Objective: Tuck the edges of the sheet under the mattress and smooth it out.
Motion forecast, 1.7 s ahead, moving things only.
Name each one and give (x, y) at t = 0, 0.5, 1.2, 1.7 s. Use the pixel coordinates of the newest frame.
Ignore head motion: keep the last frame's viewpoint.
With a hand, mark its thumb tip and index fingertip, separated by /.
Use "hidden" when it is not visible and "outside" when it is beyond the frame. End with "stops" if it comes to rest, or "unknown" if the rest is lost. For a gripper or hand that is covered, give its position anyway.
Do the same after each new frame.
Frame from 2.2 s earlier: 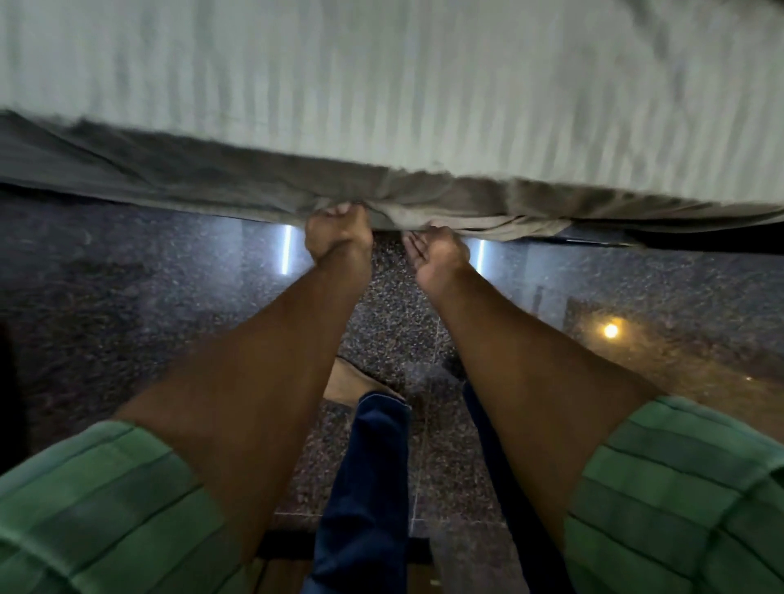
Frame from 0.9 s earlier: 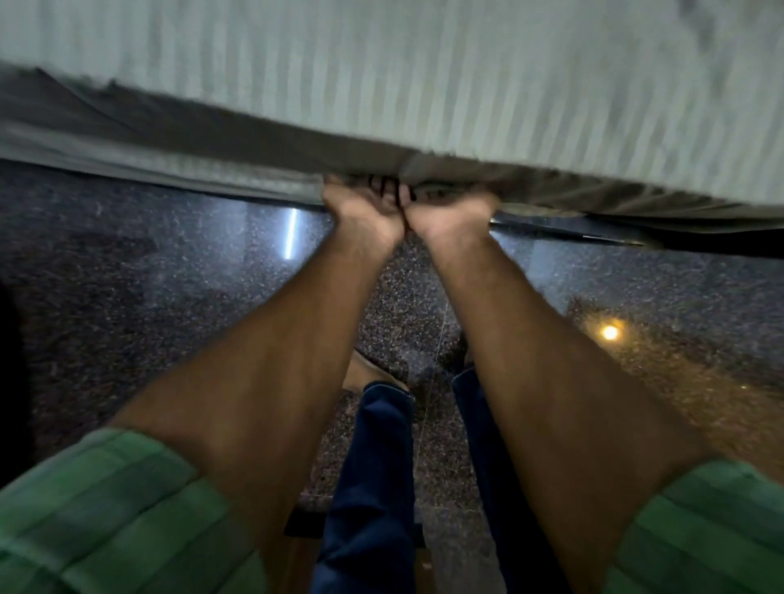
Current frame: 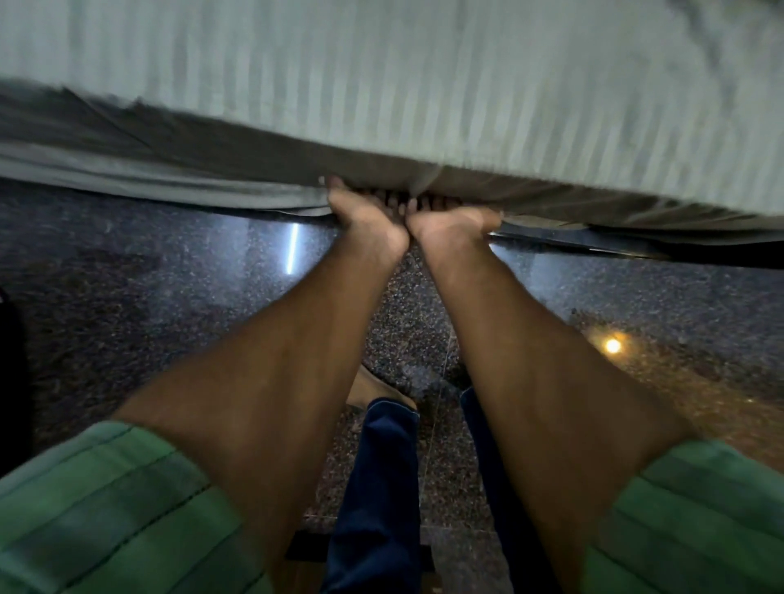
pale striped bed sheet: (392, 110) (351, 59) (253, 28) (269, 51)
left hand: (326, 167)/(377, 156) (337, 209)/(348, 212) (230, 157)/(223, 164) (231, 183)/(220, 183)
right hand: (494, 196)/(450, 173) (359, 211)/(348, 225) (330, 181)/(321, 184) (326, 192)/(319, 198)

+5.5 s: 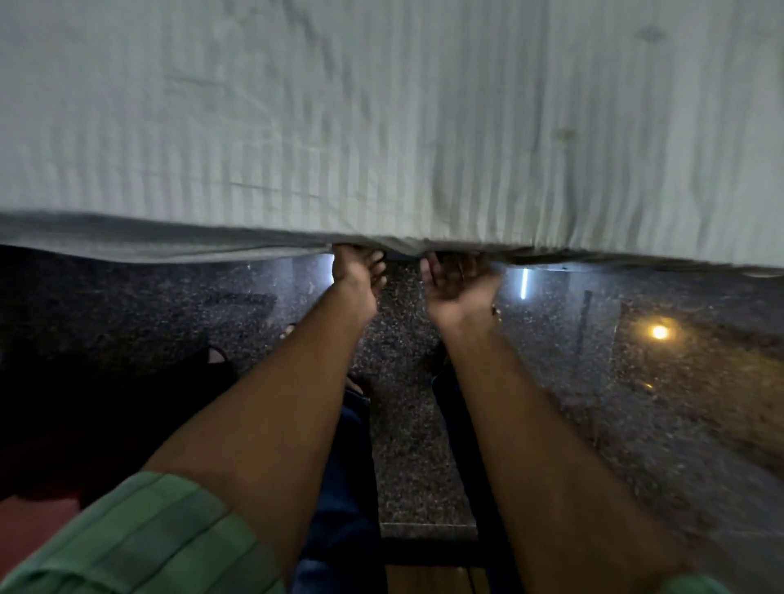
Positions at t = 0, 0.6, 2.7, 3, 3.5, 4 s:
pale striped bed sheet: (392, 132) (253, 144) (235, 159) (169, 134) (114, 127) (108, 123)
left hand: (346, 241)/(377, 241) (215, 242)/(215, 240) (183, 231)/(216, 220) (153, 242)/(164, 246) (47, 226)/(57, 233) (60, 230)/(61, 225)
right hand: (474, 247)/(458, 252) (342, 238)/(322, 241) (335, 242)/(306, 224) (200, 247)/(181, 258) (167, 224)/(158, 226) (156, 240)/(142, 244)

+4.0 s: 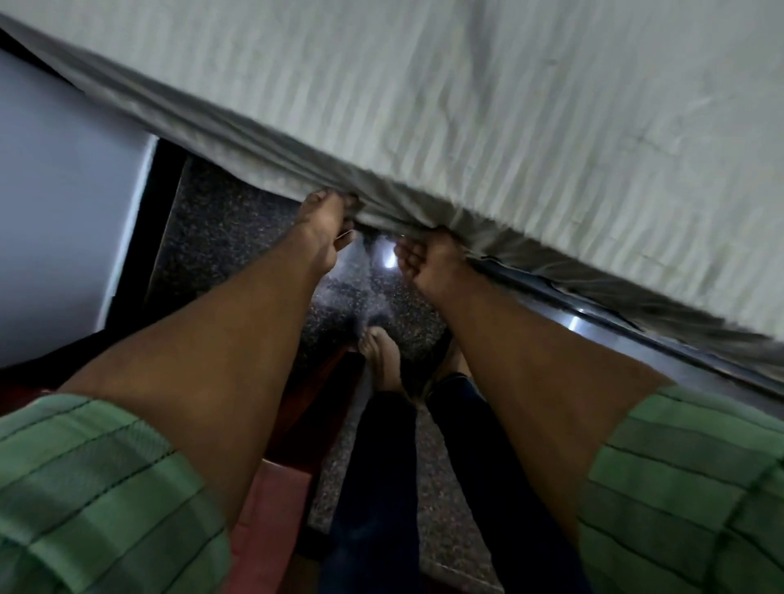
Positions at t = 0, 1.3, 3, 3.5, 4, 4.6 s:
pale striped bed sheet: (453, 122) (434, 112) hidden (368, 60) (333, 52) (328, 30)
left hand: (348, 200)/(352, 196) (342, 147)/(370, 144) unknown
right hand: (421, 237)/(414, 239) (469, 209)/(443, 178) unknown

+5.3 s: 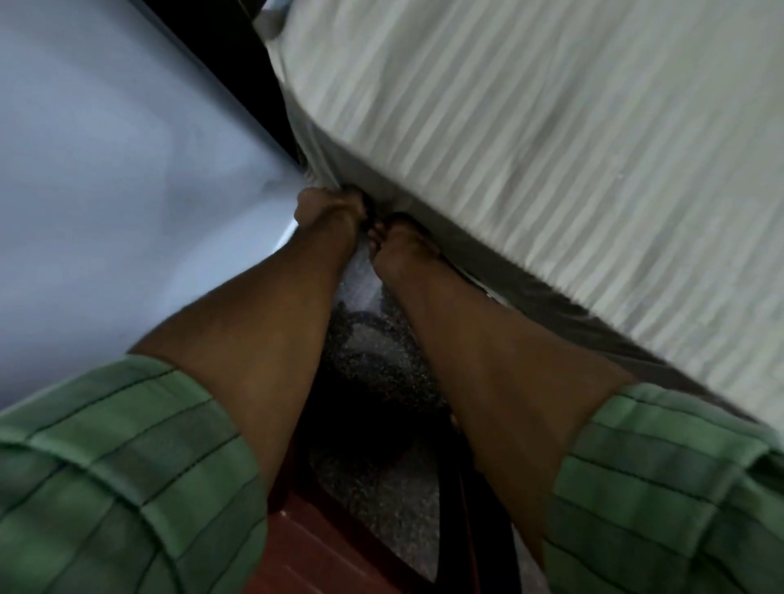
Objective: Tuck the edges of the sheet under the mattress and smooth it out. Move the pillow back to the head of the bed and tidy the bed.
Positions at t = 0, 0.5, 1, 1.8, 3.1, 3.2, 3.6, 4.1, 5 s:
pale striped bed sheet: (551, 153) (580, 170) (608, 186) (728, 217) outside outside outside outside outside

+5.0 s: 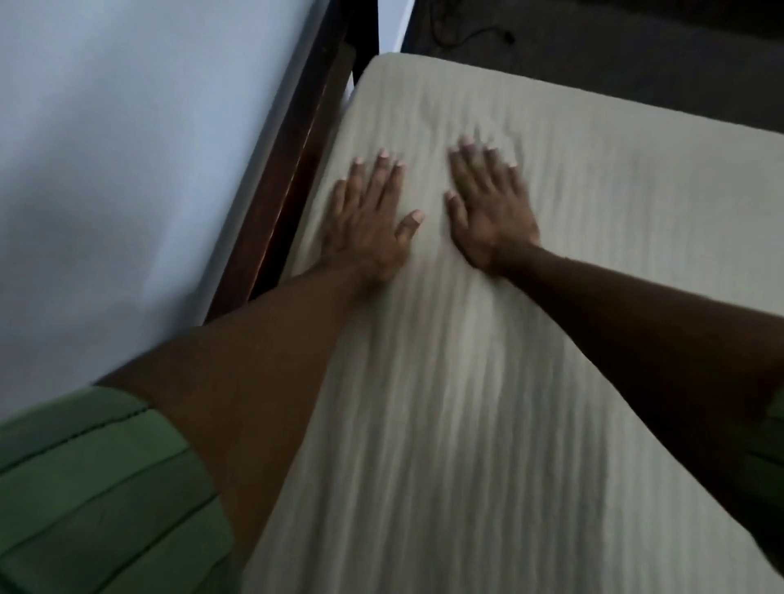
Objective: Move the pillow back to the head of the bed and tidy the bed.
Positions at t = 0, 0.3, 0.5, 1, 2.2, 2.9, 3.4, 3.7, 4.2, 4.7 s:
pale striped bed sheet: (502, 331) (496, 311) (497, 304) (569, 312) (603, 432) (660, 522) outside outside outside outside
left hand: (416, 212)/(392, 164) (453, 152)/(442, 116) (454, 127)/(421, 92) (514, 156)/(486, 113) (532, 368)/(515, 327) (587, 525)/(568, 463) outside outside outside outside
right hand: (448, 195)/(457, 149) (398, 181)/(401, 125) (496, 122)/(530, 92) (664, 142)/(694, 117) (650, 356)/(682, 323) (528, 555)/(557, 493) outside outside outside outside

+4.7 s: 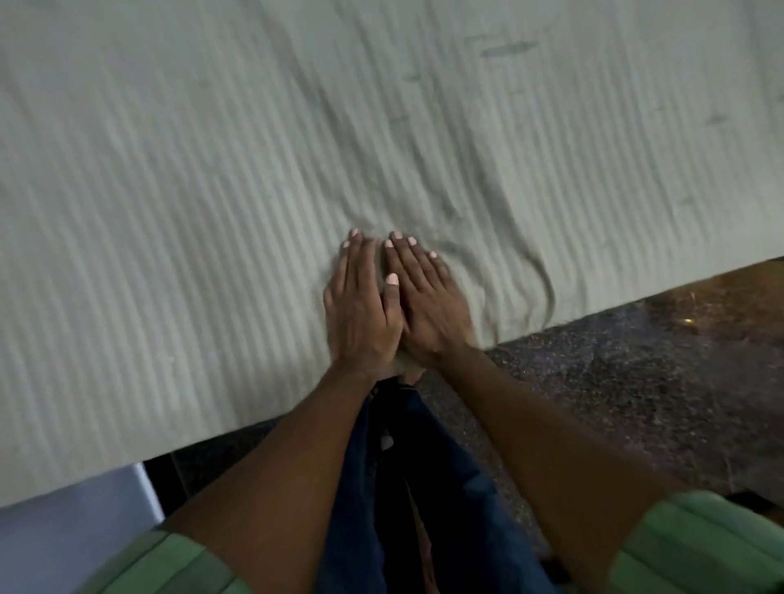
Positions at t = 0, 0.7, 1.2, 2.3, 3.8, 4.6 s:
pale striped bed sheet: (380, 190) (379, 149) (398, 90) outside outside outside
left hand: (386, 274)/(365, 241) (349, 207)/(325, 185) (342, 126)/(318, 106) outside outside outside
right hand: (389, 293)/(397, 244) (391, 220)/(393, 171) (343, 162)/(339, 106) (295, 20)/outside outside outside

